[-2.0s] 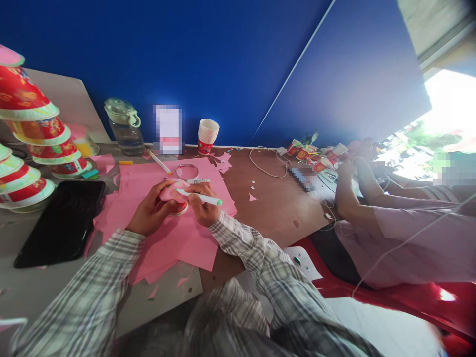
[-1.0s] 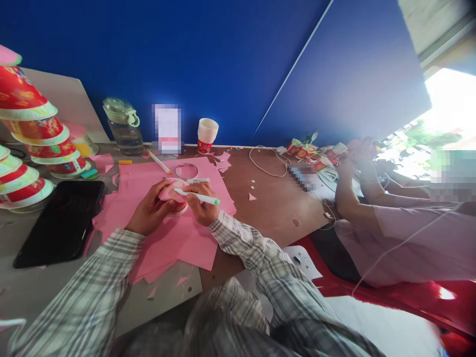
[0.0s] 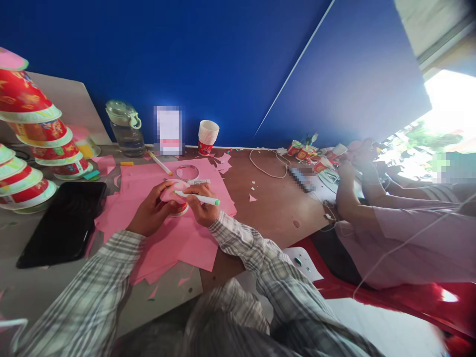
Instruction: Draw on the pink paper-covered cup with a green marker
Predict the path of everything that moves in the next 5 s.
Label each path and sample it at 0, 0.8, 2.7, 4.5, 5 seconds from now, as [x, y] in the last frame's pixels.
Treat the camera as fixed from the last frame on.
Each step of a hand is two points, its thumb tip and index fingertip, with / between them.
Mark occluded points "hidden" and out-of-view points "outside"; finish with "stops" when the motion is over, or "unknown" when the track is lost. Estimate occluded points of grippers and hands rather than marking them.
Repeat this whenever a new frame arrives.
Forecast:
white marker with green end: [199, 198] [200, 199] [207, 196] [208, 192] [207, 192]
right hand: [190, 195]/[183, 193] [190, 195]/[184, 195] [199, 192]/[193, 196] [200, 187]/[195, 193] [200, 187]/[195, 193]

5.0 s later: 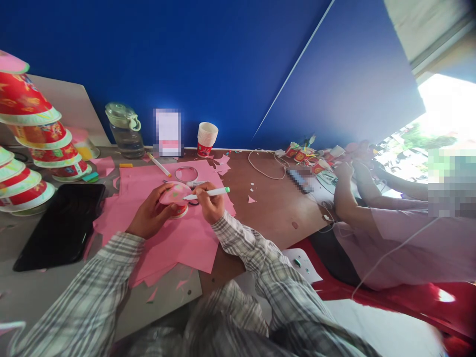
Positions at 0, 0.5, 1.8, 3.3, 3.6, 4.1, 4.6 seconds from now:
white marker with green end: [207, 193] [203, 199] [197, 202] [201, 201] [202, 200] [200, 197] [209, 190]
right hand: [199, 189]/[195, 195] [193, 196]/[187, 200] [188, 198]/[181, 201] [189, 198]/[184, 202] [192, 196]/[186, 201] [191, 194]/[186, 198] [200, 186]/[195, 188]

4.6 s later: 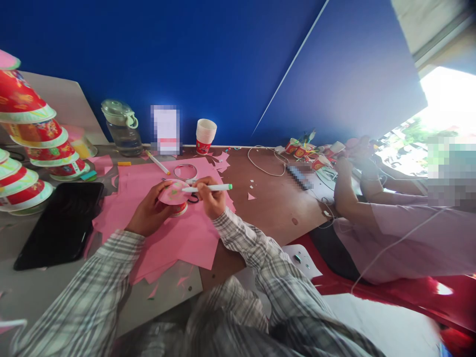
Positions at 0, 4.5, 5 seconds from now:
white marker with green end: [207, 187] [195, 193] [194, 193]
right hand: [199, 184]/[193, 186] [188, 191]/[187, 178] [188, 192]/[186, 180]

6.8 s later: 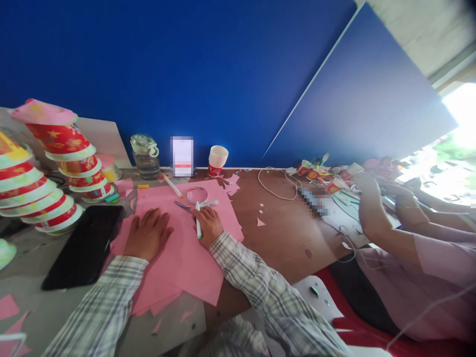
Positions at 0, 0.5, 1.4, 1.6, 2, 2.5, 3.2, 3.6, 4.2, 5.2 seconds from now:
white marker with green end: [199, 225] [201, 272] [213, 228] [215, 230] [211, 234] [212, 234] [216, 228] [201, 220] [182, 206] [167, 186]
left hand: [171, 231]/[168, 215] [173, 249]/[172, 225] [180, 245]/[176, 223] [173, 252]/[168, 228] [160, 241]/[155, 220] [151, 257]/[154, 235] [173, 255]/[171, 229] [175, 250]/[173, 229] [176, 263]/[174, 229] [176, 264]/[175, 231]
right hand: [196, 227]/[191, 210] [194, 281]/[184, 257] [211, 241]/[204, 222] [212, 239]/[206, 221] [206, 241]/[201, 224] [207, 241]/[203, 224] [210, 236]/[207, 218] [195, 224]/[193, 204] [184, 213]/[175, 194] [161, 185]/[161, 181]

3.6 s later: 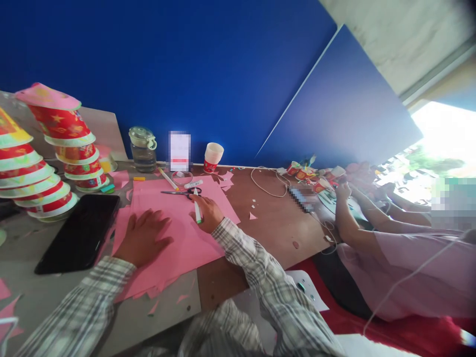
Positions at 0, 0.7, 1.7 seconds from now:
white marker with green end: [197, 210] [178, 199] [164, 179]
left hand: [170, 240]/[169, 220] [171, 251]/[170, 220] [172, 251]/[172, 221]
right hand: [192, 214]/[190, 195] [180, 205]/[172, 187] [158, 178]/[158, 174]

